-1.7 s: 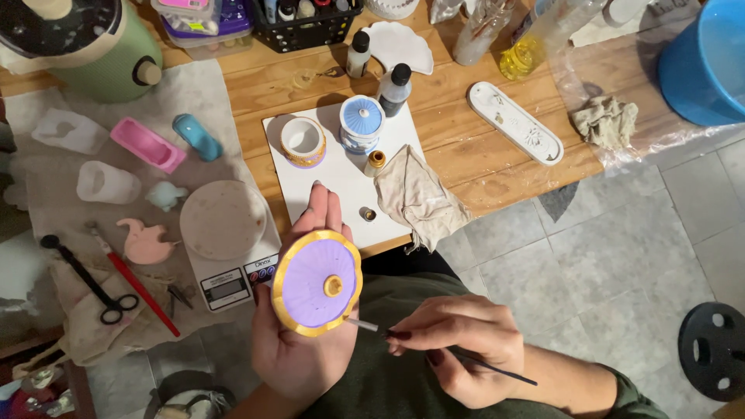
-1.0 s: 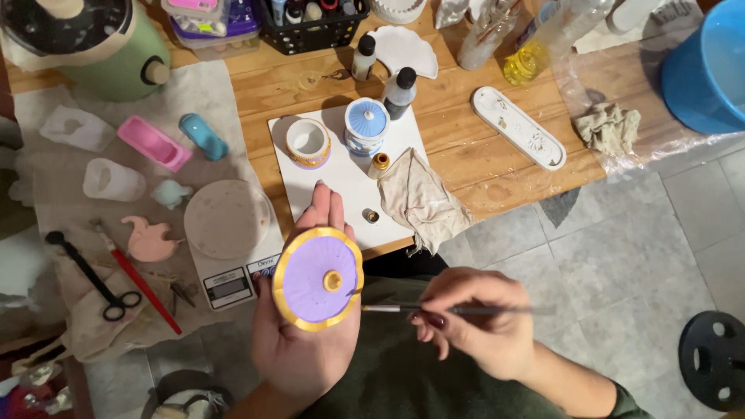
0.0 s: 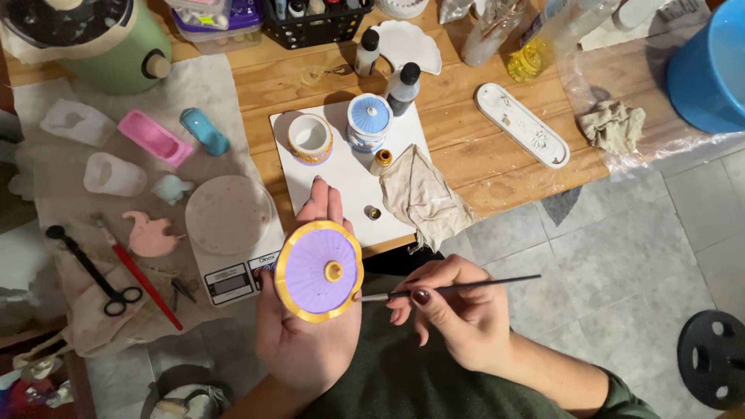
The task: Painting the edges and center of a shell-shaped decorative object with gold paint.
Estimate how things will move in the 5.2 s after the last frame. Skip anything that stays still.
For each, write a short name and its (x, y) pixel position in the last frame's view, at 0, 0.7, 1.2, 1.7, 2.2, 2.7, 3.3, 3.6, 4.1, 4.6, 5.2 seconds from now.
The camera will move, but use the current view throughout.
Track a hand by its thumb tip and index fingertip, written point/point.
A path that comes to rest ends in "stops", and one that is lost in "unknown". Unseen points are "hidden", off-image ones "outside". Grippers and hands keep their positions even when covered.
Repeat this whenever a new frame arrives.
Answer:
purple lid with gold rim and knob: (319, 270) (320, 271) (321, 273) (321, 276) (320, 268) (330, 255) (333, 271) (341, 273) (306, 267) (358, 266) (357, 259)
thin black paintbrush: (447, 287) (441, 300) (466, 298) (457, 317) (475, 314) (464, 314) (485, 299) (478, 313) (491, 245) (415, 240) (409, 237)
left hand: (262, 271)/(314, 198) (265, 270)/(316, 201) (267, 272)/(316, 206) (266, 271)/(319, 201) (272, 255)/(325, 207) (300, 241)/(352, 205) (279, 253)/(351, 198) (289, 257)/(355, 203) (265, 255)/(315, 217) (337, 247)/(367, 237) (337, 241)/(366, 231)
right hand: (424, 294)/(417, 290) (419, 298)/(415, 296) (435, 292)/(430, 286) (426, 306)/(426, 300) (444, 308)/(443, 302) (433, 304)/(429, 295) (455, 290)/(455, 279) (448, 301)/(447, 295) (465, 245)/(463, 236) (405, 243)/(404, 237) (398, 240)/(396, 234)

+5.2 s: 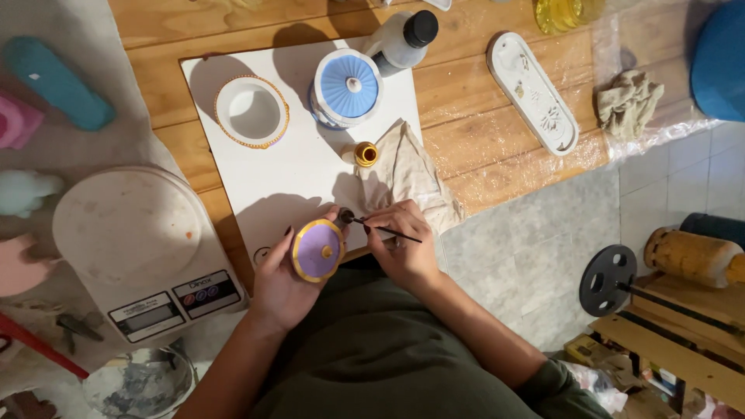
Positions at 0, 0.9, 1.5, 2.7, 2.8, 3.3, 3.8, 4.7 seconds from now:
purple lid with gold rim and knob: (317, 250) (334, 348) outside outside outside outside outside (282, 373)
thin black paintbrush: (387, 230) (541, 418) outside outside outside outside outside (398, 197)
left hand: (291, 228)/(329, 213) (282, 339)/(361, 263) outside/(349, 326) outside/(341, 321) outside/(342, 323) outside/(334, 322) outside/(337, 318) (216, 364)/(290, 290)
right hand: (371, 231)/(371, 227) (487, 398)/(483, 394) outside outside outside outside outside (386, 184)/(386, 183)

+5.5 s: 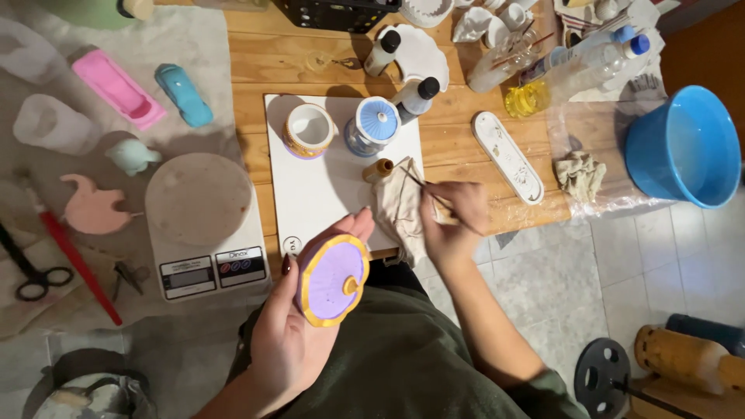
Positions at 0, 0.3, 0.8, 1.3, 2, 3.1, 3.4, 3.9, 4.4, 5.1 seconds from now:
purple lid with gold rim and knob: (334, 280) (357, 295) (368, 299) (367, 299) (365, 285) (364, 280) (350, 273) (321, 271) (323, 271) (335, 275)
thin black paintbrush: (440, 200) (524, 303) (493, 321) (493, 324) (483, 339) (483, 344) (552, 294) (420, 195) (417, 196) (496, 292)
left hand: (291, 259)/(349, 223) (316, 258)/(391, 240) (329, 259)/(406, 245) (328, 258)/(405, 242) (320, 248)/(394, 224) (317, 249)/(387, 218) (300, 248)/(366, 209) (273, 252)/(332, 214) (277, 249)/(336, 213) (296, 258)/(343, 219)
right hand: (425, 192)/(428, 190) (491, 304)/(497, 304) (453, 320)/(464, 318) (450, 323)/(465, 319) (443, 318)/(461, 323) (442, 322)/(460, 327) (517, 260)/(525, 266) (407, 191)/(407, 184) (406, 190)/(406, 183) (477, 293)/(484, 284)

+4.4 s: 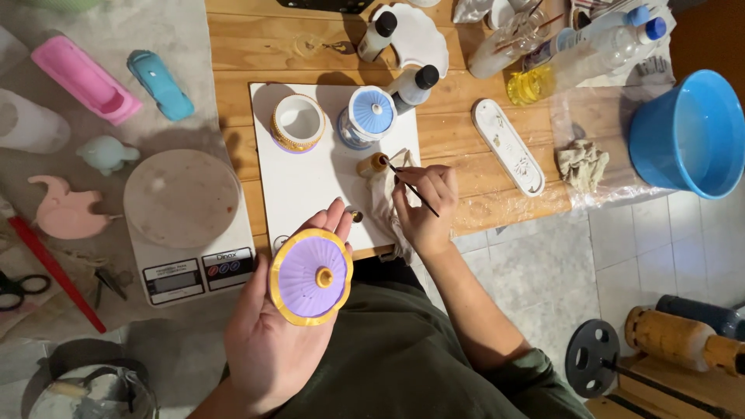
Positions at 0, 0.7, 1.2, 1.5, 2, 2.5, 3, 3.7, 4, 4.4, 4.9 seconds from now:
purple lid with gold rim and knob: (311, 277) (323, 282) (320, 292) (320, 292) (323, 292) (330, 291) (331, 290) (333, 288) (313, 287) stops
thin black paintbrush: (412, 190) (493, 303) (453, 366) (447, 366) (450, 377) (457, 369) (449, 373) (452, 371) (471, 230) (414, 190) (408, 189)
left hand: (260, 255)/(324, 215) (280, 265)/(331, 221) (280, 284)/(326, 227) (280, 285)/(327, 228) (279, 280)/(330, 229) (284, 269)/(343, 226) (285, 266)/(347, 226) (284, 265)/(349, 225) (264, 263)/(328, 224) stops
right hand: (401, 183)/(401, 176) (474, 303)/(481, 294) (404, 336)/(415, 334) (401, 330)/(410, 332) (402, 337)/(408, 337) (414, 334)/(424, 336) (403, 339)/(414, 340) (406, 338)/(415, 334) (455, 217)/(458, 211) (400, 185)/(401, 179) (397, 186)/(397, 177)

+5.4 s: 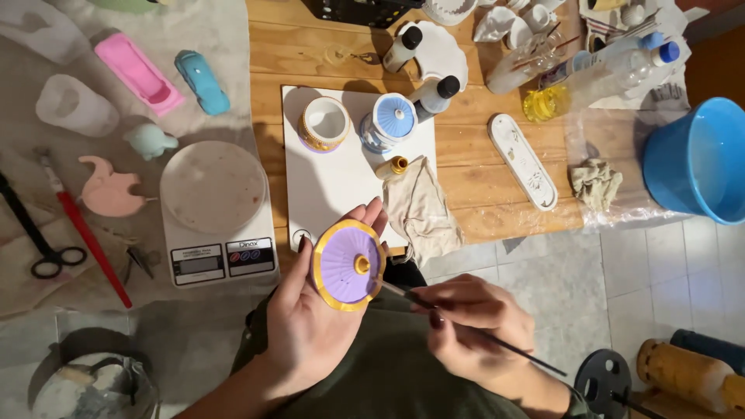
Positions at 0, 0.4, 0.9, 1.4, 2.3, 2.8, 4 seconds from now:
purple lid with gold rim and knob: (348, 264) (348, 266) (348, 266) (351, 267) (358, 274) (357, 273) (320, 156)
thin black paintbrush: (470, 327) (461, 327) (460, 329) (464, 320) (488, 325) (480, 322) (566, 245)
left hand: (305, 242)/(361, 209) (306, 243)/(362, 211) (305, 243)/(365, 211) (307, 240)/(371, 208) (319, 244)/(384, 215) (316, 240)/(384, 211) (278, 143)/(315, 143)
right hand: (436, 311)/(454, 305) (420, 307)/(435, 304) (425, 305)/(444, 302) (423, 305)/(440, 301) (448, 311)/(464, 305) (440, 308)/(456, 308) (556, 239)/(556, 236)

